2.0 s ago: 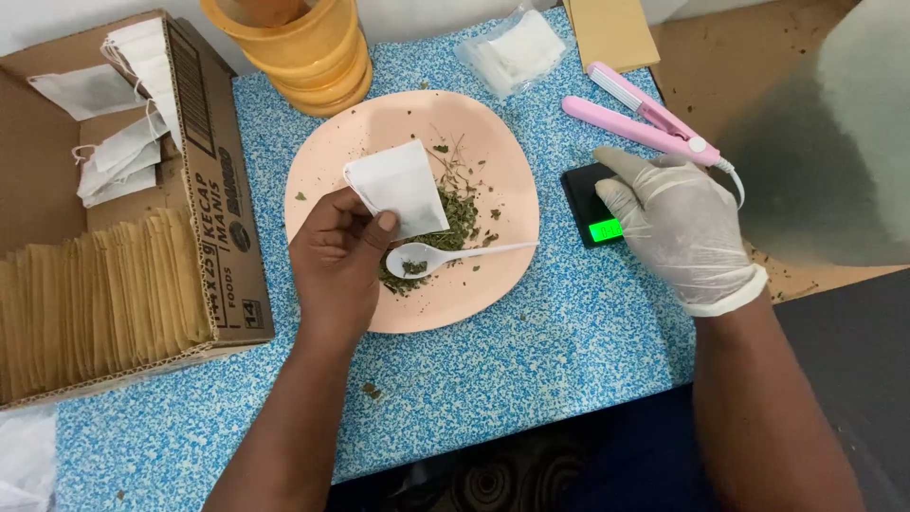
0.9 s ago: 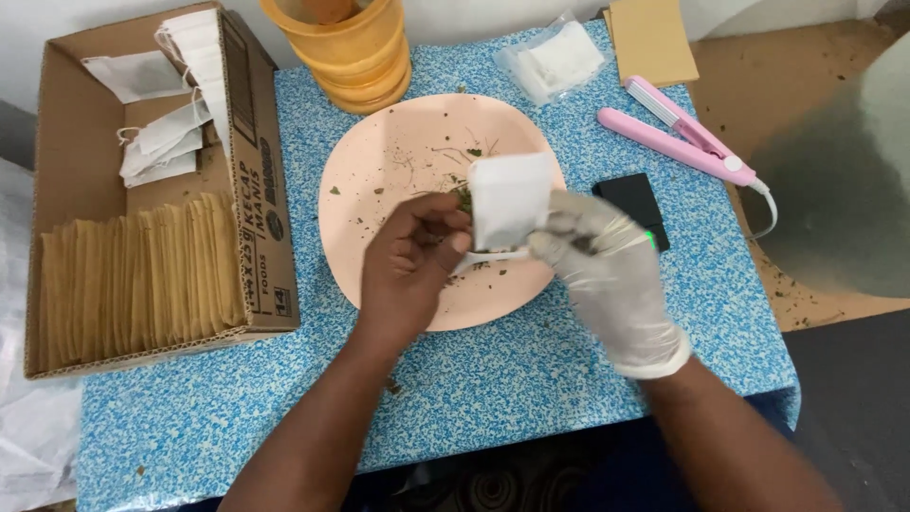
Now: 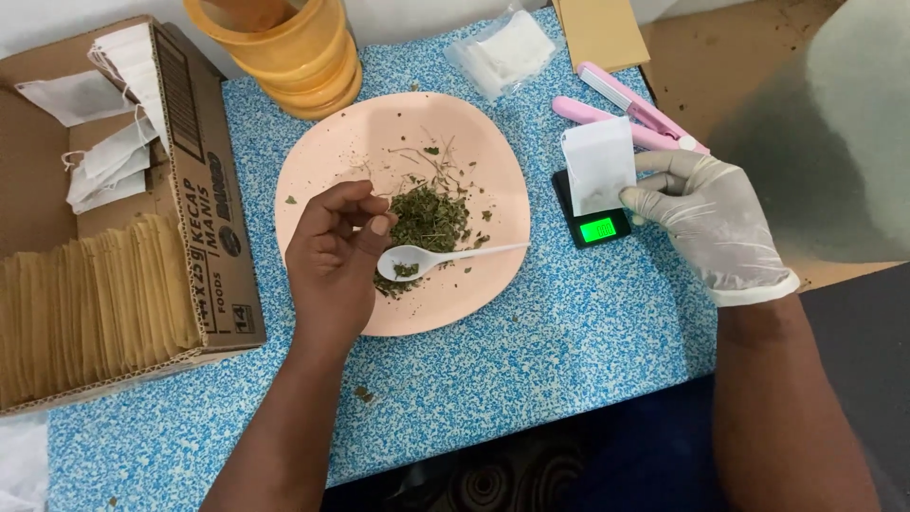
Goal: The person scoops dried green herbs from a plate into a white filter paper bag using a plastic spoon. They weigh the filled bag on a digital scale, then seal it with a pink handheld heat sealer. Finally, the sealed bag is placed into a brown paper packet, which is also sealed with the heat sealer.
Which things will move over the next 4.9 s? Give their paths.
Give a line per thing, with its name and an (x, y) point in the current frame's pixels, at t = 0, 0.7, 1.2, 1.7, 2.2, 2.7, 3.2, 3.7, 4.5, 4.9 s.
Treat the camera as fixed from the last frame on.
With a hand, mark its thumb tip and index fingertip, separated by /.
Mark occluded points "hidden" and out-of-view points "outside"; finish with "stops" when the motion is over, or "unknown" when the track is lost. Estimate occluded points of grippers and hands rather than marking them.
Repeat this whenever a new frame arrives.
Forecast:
white filter paper bag: (600, 166) (591, 175) (591, 182) (591, 182) (591, 182) (591, 182) (591, 182) (590, 182) (547, 169) (438, 229)
left hand: (383, 221)/(368, 191) (384, 223)/(370, 192) (384, 224)/(372, 190) (385, 223)/(371, 191) (387, 223)/(373, 191) (387, 224)/(373, 192) (387, 225)/(374, 191) (386, 225)/(374, 193) (415, 238)/(403, 198) (444, 261)/(422, 214)
right hand: (618, 198)/(615, 171) (613, 204)/(610, 168) (627, 191)/(627, 159) (643, 172)/(638, 155) (644, 173)/(639, 156) (644, 172)/(639, 158) (643, 172)/(640, 158) (616, 190)/(624, 164) (571, 192)/(578, 170) (466, 242)/(469, 221)

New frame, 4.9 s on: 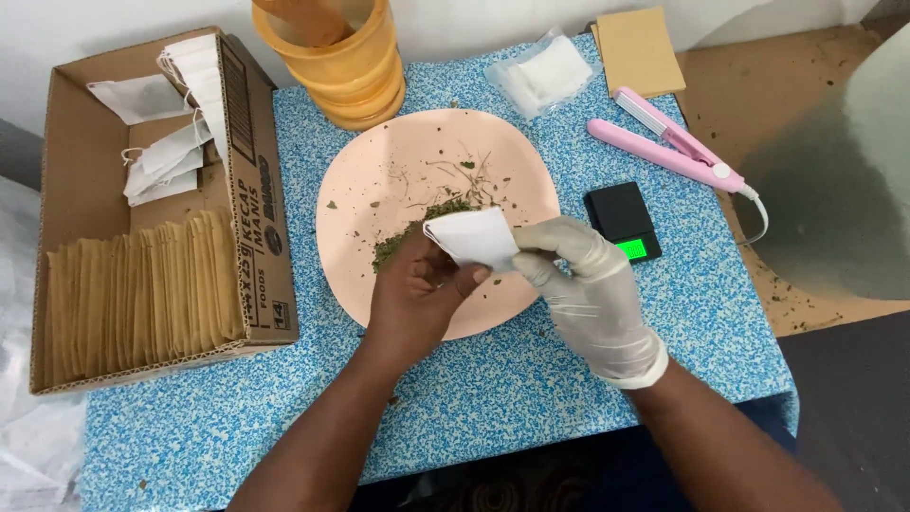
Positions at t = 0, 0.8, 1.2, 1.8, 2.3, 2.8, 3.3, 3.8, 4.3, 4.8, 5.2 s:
white filter paper bag: (475, 240) (412, 206) (416, 205) (418, 207) (416, 205) (419, 205) (419, 205) (439, 211) (485, 239) (638, 171) (627, 194)
left hand: (479, 272)/(460, 226) (425, 239)/(411, 207) (430, 238)/(416, 207) (432, 237)/(418, 204) (431, 238)/(415, 206) (442, 241)/(416, 200) (440, 241)/(415, 196) (455, 250)/(431, 208) (489, 272)/(474, 234) (455, 250)/(444, 212) (454, 250)/(448, 215)
right hand: (504, 255)/(508, 235) (647, 211)/(629, 183) (642, 213)/(625, 184) (643, 212)/(625, 187) (651, 205)/(638, 178) (670, 231)/(655, 205) (664, 240)/(649, 206) (641, 227)/(640, 185) (504, 270)/(507, 234) (649, 202)/(663, 167) (644, 219)/(654, 186)

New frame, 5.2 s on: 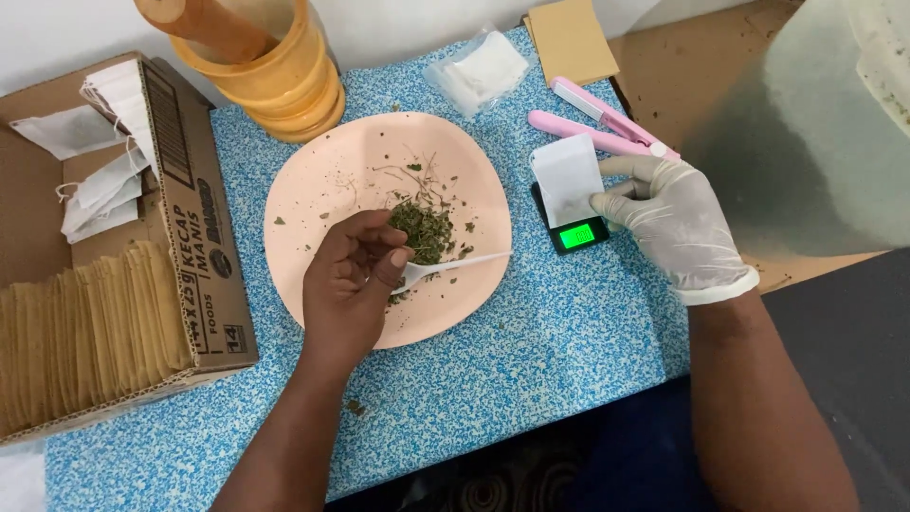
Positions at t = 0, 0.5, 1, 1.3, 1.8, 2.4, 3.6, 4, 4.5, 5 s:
white filter paper bag: (567, 179) (564, 188) (564, 188) (564, 188) (564, 188) (564, 188) (564, 188) (562, 188) (536, 172) (395, 236)
right hand: (583, 202)/(590, 169) (603, 175)/(612, 158) (613, 175)/(612, 162) (618, 173)/(613, 158) (614, 175)/(613, 160) (615, 175)/(612, 161) (593, 182)/(601, 163) (589, 190)/(594, 168) (561, 193)/(571, 154) (427, 246)/(434, 210)

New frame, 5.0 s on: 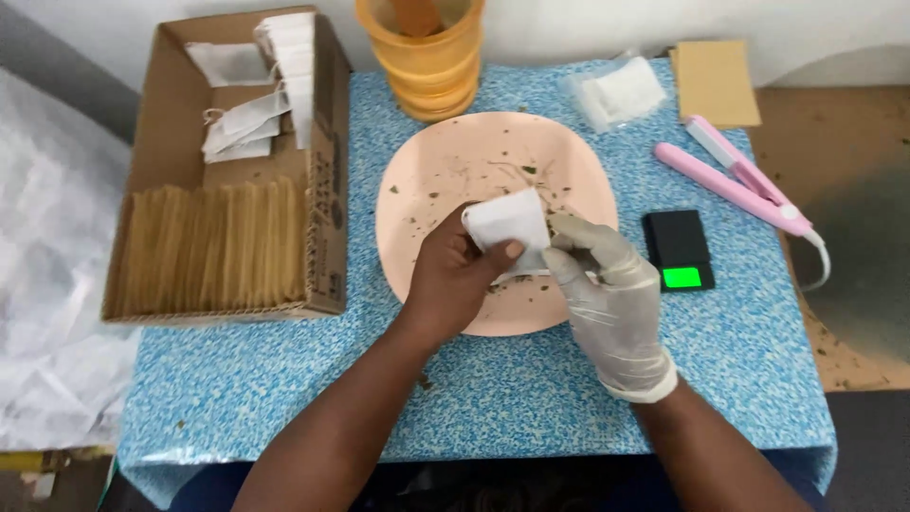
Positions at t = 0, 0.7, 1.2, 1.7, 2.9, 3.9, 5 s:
white filter paper bag: (509, 230) (468, 213) (499, 234) (524, 251) (496, 216) (518, 230) (535, 223)
white plastic spoon: (523, 274) (514, 272) (581, 211) (574, 218) (592, 210) (523, 278) (523, 278)
left hand: (514, 243)/(506, 207) (452, 208)/(454, 195) (483, 231)/(454, 253) (505, 256)/(497, 262) (484, 229)/(496, 209) (522, 242)/(511, 210) (520, 243)/(524, 236)
right hand: (543, 247)/(561, 214) (537, 281)/(542, 275) (608, 224)/(606, 214) (600, 233)/(604, 215) (616, 227)/(614, 214) (527, 259)/(537, 237) (536, 254)/(542, 243)

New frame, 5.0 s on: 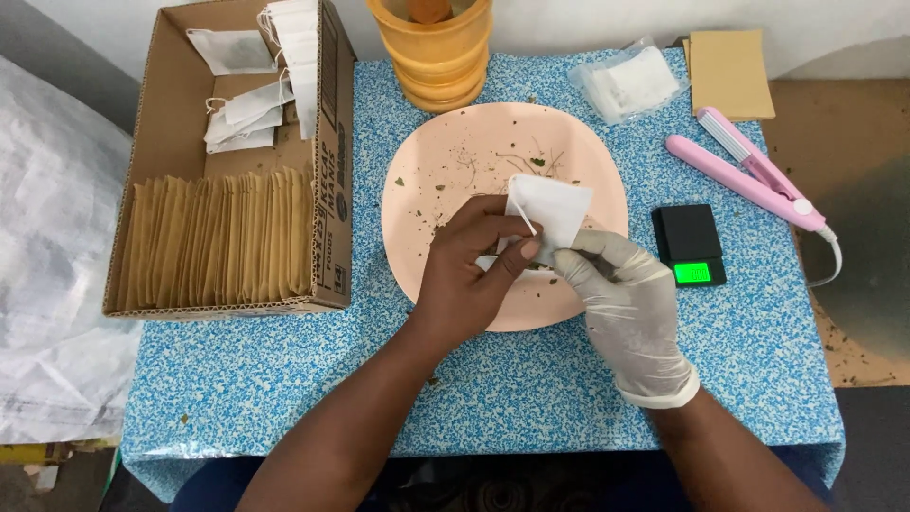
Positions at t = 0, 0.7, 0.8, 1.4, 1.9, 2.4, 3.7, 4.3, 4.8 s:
white filter paper bag: (546, 218) (557, 216) (548, 222) (513, 199) (506, 196) (506, 196) (511, 201) (513, 204) (552, 235)
left hand: (532, 238)/(536, 231) (514, 237)/(510, 196) (529, 246)/(521, 205) (515, 230)/(501, 206) (509, 229)/(496, 192) (511, 227)/(495, 192) (515, 232)/(504, 197) (517, 234)/(507, 201) (553, 265)/(545, 242)
right hand: (547, 249)/(553, 238) (564, 253)/(562, 246) (553, 255)/(555, 247) (737, 235)/(713, 201) (739, 244)/(703, 206) (735, 243)/(704, 206) (750, 258)/(734, 225) (734, 268)/(721, 236) (600, 283)/(610, 233)

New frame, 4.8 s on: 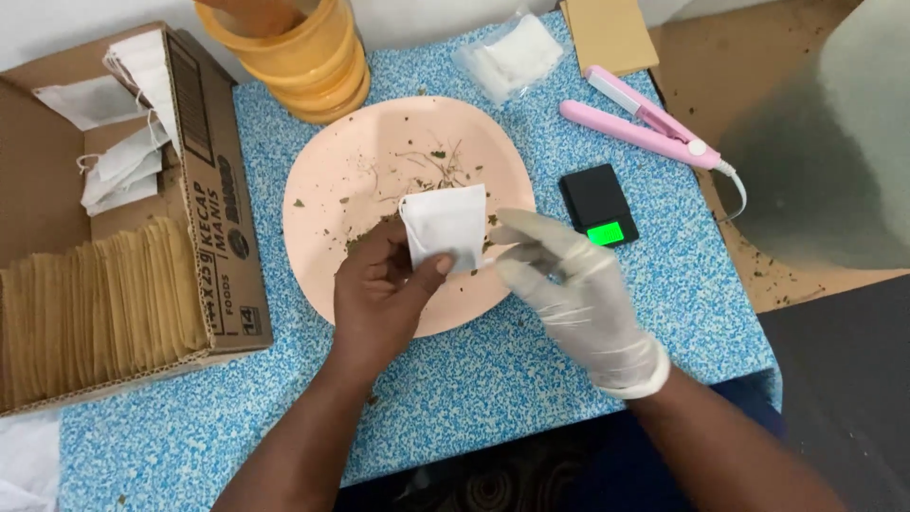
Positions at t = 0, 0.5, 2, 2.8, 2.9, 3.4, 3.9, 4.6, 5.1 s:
white filter paper bag: (445, 229) (510, 205) (597, 186) stops
left hand: (447, 261)/(437, 238) (455, 270)/(442, 224) (441, 261)/(432, 221) stops
right hand: (499, 268)/(499, 216) (525, 248)/(527, 196) (629, 194)/(630, 162) (670, 154)/(668, 129) (671, 155)/(667, 133) (668, 156)/(665, 134) (668, 158)/(660, 136) stops

